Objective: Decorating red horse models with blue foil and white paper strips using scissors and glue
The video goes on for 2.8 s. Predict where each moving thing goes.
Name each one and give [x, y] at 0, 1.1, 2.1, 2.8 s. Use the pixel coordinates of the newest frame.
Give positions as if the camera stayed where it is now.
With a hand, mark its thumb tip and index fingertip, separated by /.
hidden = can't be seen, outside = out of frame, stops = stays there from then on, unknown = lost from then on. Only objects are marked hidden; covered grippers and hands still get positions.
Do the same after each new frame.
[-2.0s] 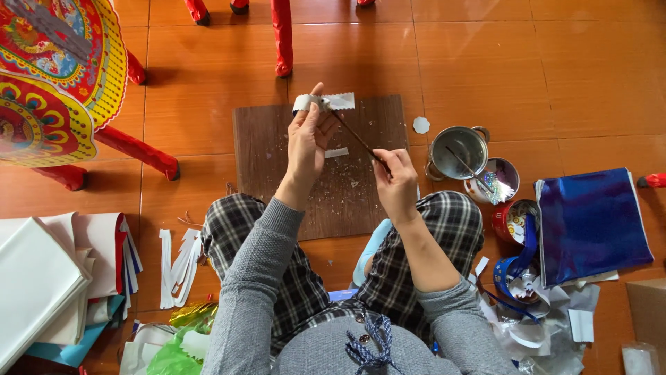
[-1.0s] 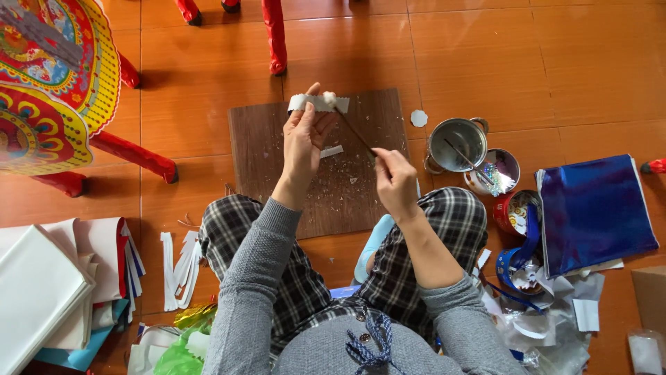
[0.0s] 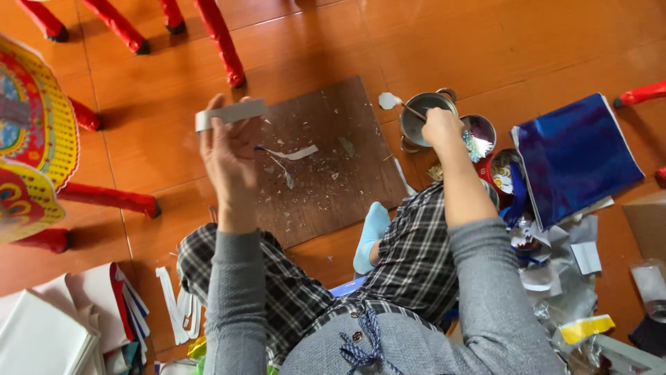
white serrated paper strip: [231, 114] [5, 157] [13, 173] [241, 143]
wooden glue stick with white tip: [413, 111] [438, 129] stops
plain red paper horse with gold muzzle: [219, 31] outside outside outside
left hand: [213, 119]/[214, 100] outside outside [220, 146]/[228, 122]
right hand: [427, 122]/[428, 121] outside [318, 72]/[312, 50] [313, 138]/[304, 131]

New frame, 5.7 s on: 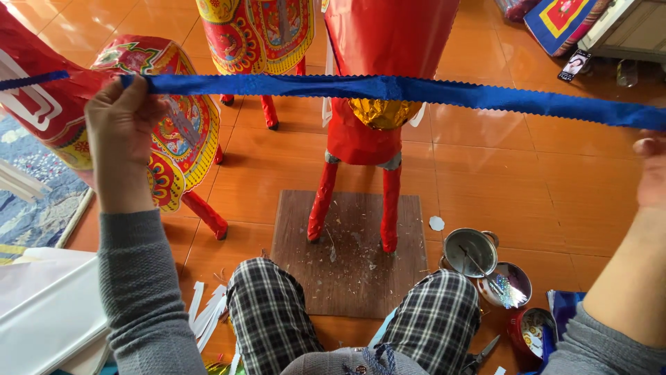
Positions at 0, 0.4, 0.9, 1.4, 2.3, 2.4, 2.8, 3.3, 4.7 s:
blue foil strip: [375, 89] [375, 89] [360, 97] [360, 101] [362, 95] [364, 94] [376, 93] [396, 86] hidden
left hand: [146, 81]/[147, 82] [254, 85]/[253, 87] [321, 66]/[320, 69] [348, 72]/[348, 70] [337, 76]/[341, 72] [329, 74]/[337, 71] [322, 69]/[338, 68] [327, 67]/[343, 64] [196, 331]/[197, 331]
right hand: [661, 124]/[657, 117] [505, 115]/[505, 117] [411, 78]/[410, 82] [399, 79]/[399, 70] [411, 79]/[410, 72] [415, 81]/[409, 70] [394, 106]/[385, 108] [409, 103]/[400, 91] [399, 239]/[401, 238]

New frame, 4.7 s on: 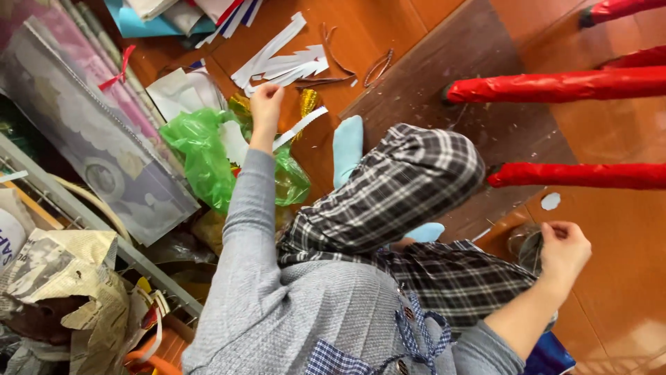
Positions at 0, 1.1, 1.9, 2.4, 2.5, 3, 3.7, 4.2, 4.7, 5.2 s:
white fringed paper tassel: [276, 57] [299, 39] [493, 164] [501, 183] [504, 182] [528, 156] [530, 168] [541, 180] [537, 177] [529, 180]
bunch of white fringed paper strips: hidden hidden hidden hidden hidden hidden hidden [632, 169] [329, 83] [273, 114]
left hand: [279, 90]/[280, 90] [306, 30]/[301, 21] [575, 200]/[594, 171] [596, 210]/[580, 205] [613, 219]/[582, 219] [593, 211]/[586, 203] [589, 204]/[589, 190] [585, 131]/[590, 118] [310, 39]/[287, 14] [266, 82]/[258, 87]
right hand: [545, 224]/[549, 226] [543, 228]/[544, 225] [549, 190]/[585, 192] [592, 213]/[598, 217] [597, 214]/[599, 217] [574, 202]/[584, 203] [582, 203]/[595, 205] [610, 219]/[646, 229] [601, 220]/[627, 214] [600, 215]/[624, 211]

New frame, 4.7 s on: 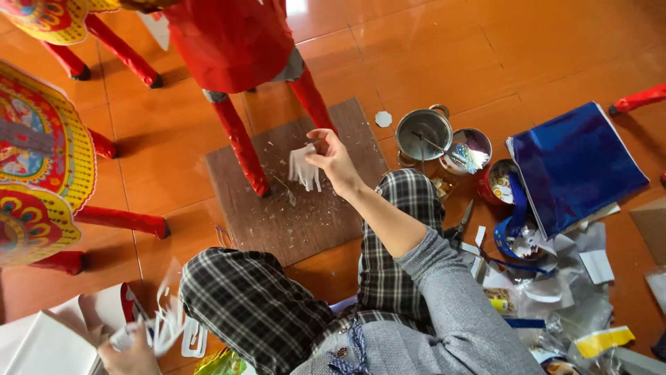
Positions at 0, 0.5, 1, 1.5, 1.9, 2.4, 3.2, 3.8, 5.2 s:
wooden glue stick with white tip: [423, 144] [423, 144] [423, 144] [423, 144] [423, 144] [423, 141] [420, 148] [434, 143] [389, 116]
white fringed paper tassel: [305, 167] [308, 171] [311, 170] [289, 170] [283, 173] [276, 169] [270, 171] [277, 172] [270, 172]
bunch of white fringed paper strips: [156, 325] [208, 354] [194, 339] stops
left hand: [138, 320]/[113, 334] [190, 345]/[194, 352] [170, 307]/[162, 310] [299, 180]/[295, 172] [281, 166]/[276, 166] [285, 169]/[269, 159] [274, 171]/[267, 164] [278, 169]/[273, 163] [276, 173]/[265, 156]
right hand: [306, 157]/[309, 137] [304, 155]/[306, 139] [304, 159]/[305, 141] [291, 175]/[291, 155] [328, 155]/[325, 130] [419, 155]/[433, 142] [421, 168]/[421, 158] [440, 154]/[437, 153] [407, 150]/[403, 140]

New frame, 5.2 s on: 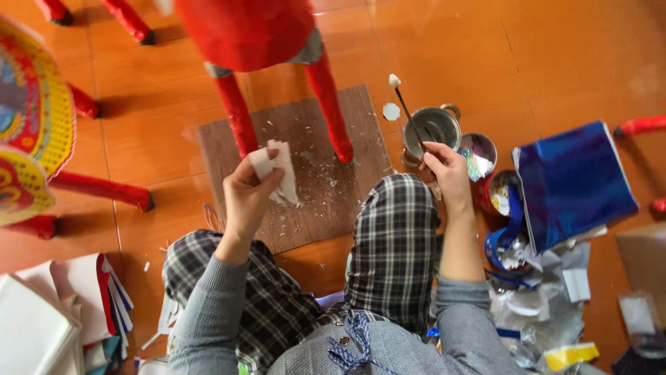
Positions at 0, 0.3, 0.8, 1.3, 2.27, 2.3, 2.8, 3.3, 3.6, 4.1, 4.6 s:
wooden glue stick with white tip: [409, 118] [325, 164] [305, 183] [303, 134] [303, 124] [302, 125] [332, 119] [415, 114] [468, 110] [339, 130] [305, 133]
white fringed paper tassel: [278, 170] [260, 176] [246, 178] [281, 189] [310, 192] [309, 193] [285, 167] [345, 137] [386, 149] [321, 179] [298, 174]
left hand: [284, 171]/[274, 152] [266, 174]/[248, 151] [255, 177]/[242, 160] [277, 179]/[274, 171] [304, 179]/[303, 177] [304, 179]/[303, 177] [297, 170]/[292, 163] [284, 164]/[285, 151] [242, 151]/[244, 147] [294, 172]/[297, 171] [286, 163]/[281, 162]
right hand: [423, 158]/[420, 147] [361, 180]/[355, 170] [339, 190]/[332, 183] [317, 183]/[315, 167] [306, 180]/[308, 173] [306, 180]/[308, 174] [302, 172]/[306, 164] [372, 139]/[371, 137] [387, 137]/[387, 130] [319, 170]/[317, 157] [314, 172]/[311, 162]

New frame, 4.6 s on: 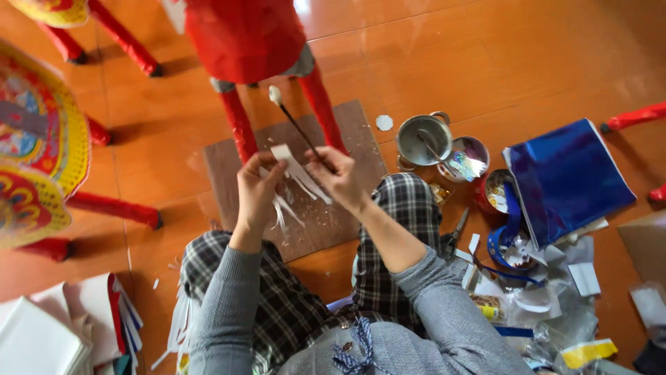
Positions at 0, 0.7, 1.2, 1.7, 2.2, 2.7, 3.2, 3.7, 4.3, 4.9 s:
wooden glue stick with white tip: [300, 130] [292, 157] [291, 164] [291, 151] [304, 127] [303, 128] [307, 127] [294, 133] stops
white fringed paper tassel: [297, 172] [235, 156] [249, 170] [253, 163] [310, 188] [312, 189] [310, 186] [313, 189] [316, 192] [312, 187]
left hand: [285, 162]/[281, 162] [229, 155]/[209, 137] [236, 156]/[224, 142] [233, 158]/[230, 151] [304, 180]/[302, 172] [304, 176]/[304, 172] [301, 176]/[302, 172] [306, 177]/[306, 173] [306, 180]/[309, 176] [301, 178]/[304, 175]
right hand: [311, 169]/[308, 160] [314, 168]/[309, 160] [312, 172]/[304, 165] [314, 169]/[308, 164] [304, 178]/[304, 168] [304, 175]/[307, 169] [310, 170]/[309, 163] [309, 178]/[308, 173] stops

